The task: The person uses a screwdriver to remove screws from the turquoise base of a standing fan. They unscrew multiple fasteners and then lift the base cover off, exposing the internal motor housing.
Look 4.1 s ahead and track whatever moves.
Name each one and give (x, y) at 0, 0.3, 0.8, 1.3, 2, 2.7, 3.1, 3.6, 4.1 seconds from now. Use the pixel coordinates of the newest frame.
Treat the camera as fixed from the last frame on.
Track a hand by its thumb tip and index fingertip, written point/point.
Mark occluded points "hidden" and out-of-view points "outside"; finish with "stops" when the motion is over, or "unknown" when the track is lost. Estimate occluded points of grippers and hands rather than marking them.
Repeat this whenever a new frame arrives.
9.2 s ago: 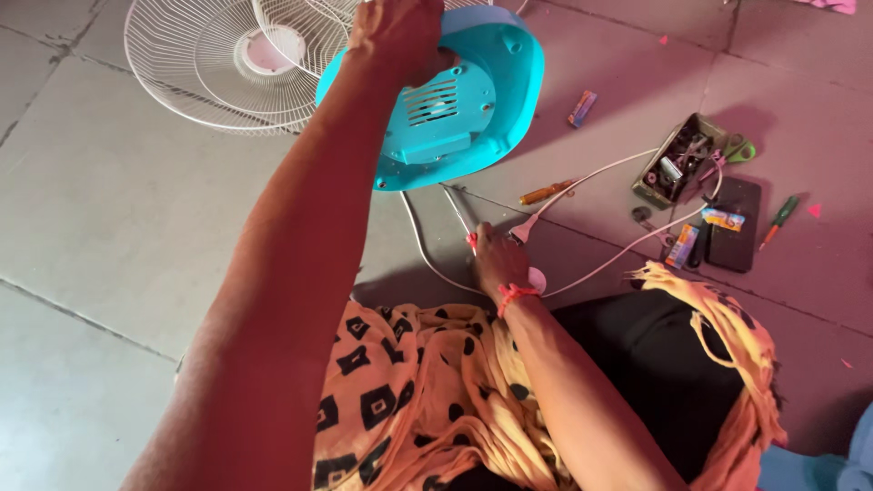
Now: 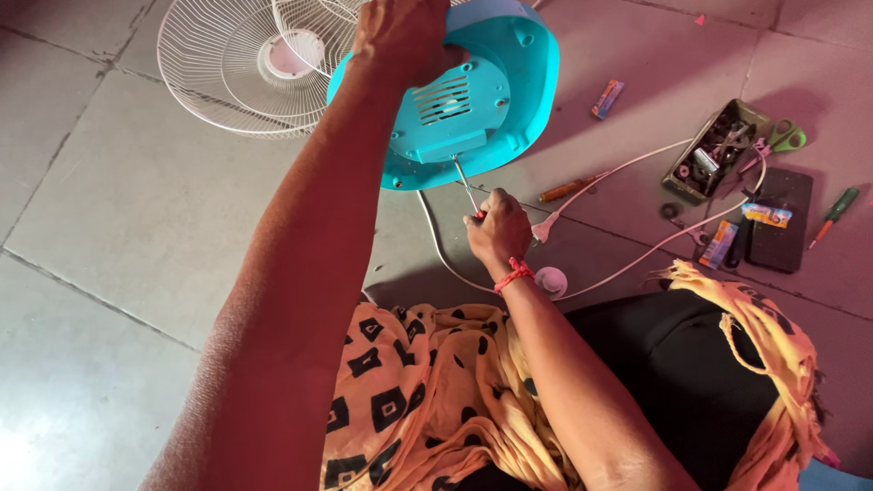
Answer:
red-handled screwdriver: (477, 210) (477, 219) (498, 231) (482, 232) stops
white fan stand with motor housing: hidden hidden hidden outside (426, 15) hidden hidden hidden hidden
left hand: (463, 57)/(453, 1) (463, 60)/(440, 23) (466, 57)/(440, 24) (465, 65)/(439, 31) (420, 78)/outside (369, 173)/(336, 139) (370, 171)/(334, 130) stops
right hand: (468, 218)/(487, 211) (472, 205)/(466, 206) (489, 236)/(501, 224) (463, 161)/(450, 174) (458, 164)/(456, 174) (457, 160)/(451, 168) (453, 162)/(457, 169) stops

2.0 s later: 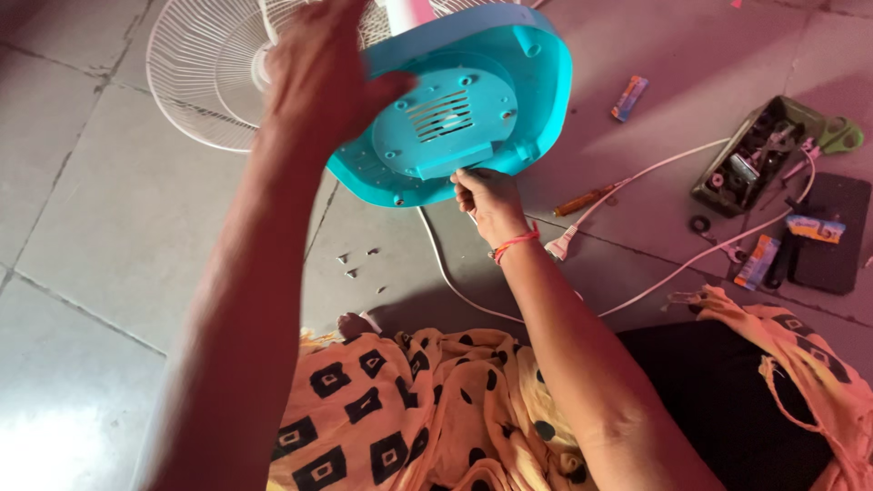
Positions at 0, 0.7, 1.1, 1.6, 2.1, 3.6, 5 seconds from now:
turquoise fan base: (447, 109) (441, 105) (444, 106) (445, 109) (442, 108) (441, 120) (475, 249)
small metal screw: (458, 170) (453, 167) (456, 165) (456, 168) (454, 167) (454, 227) (454, 227)
white fan stand with motor housing: (408, 14) hidden hidden hidden hidden (406, 25) (394, 65)
left hand: (405, 84)/outside (358, 187)/(322, 150) (359, 185)/(319, 140) (360, 184)/(320, 139) (359, 185)/(320, 141) (324, 172)/(311, 128) (362, 315)/(386, 219)
right hand: (460, 168)/(458, 178) (459, 164)/(452, 173) (454, 167)/(458, 174) (451, 170)/(459, 169) (453, 169)/(460, 172) (533, 116)/(533, 96) (571, 183)/(544, 164)

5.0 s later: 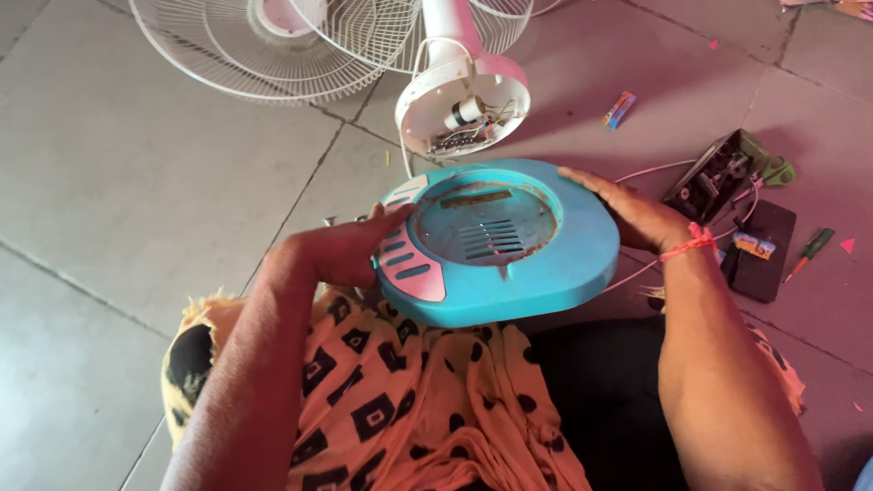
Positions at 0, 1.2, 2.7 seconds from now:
turquoise fan base: (494, 240) (545, 206) (76, 230)
left hand: (380, 289)/(413, 199) (419, 219)/(430, 200) (14, 271)/outside
right hand: (586, 194)/(561, 173) (696, 211)/(714, 154) (642, 173)/(635, 165)

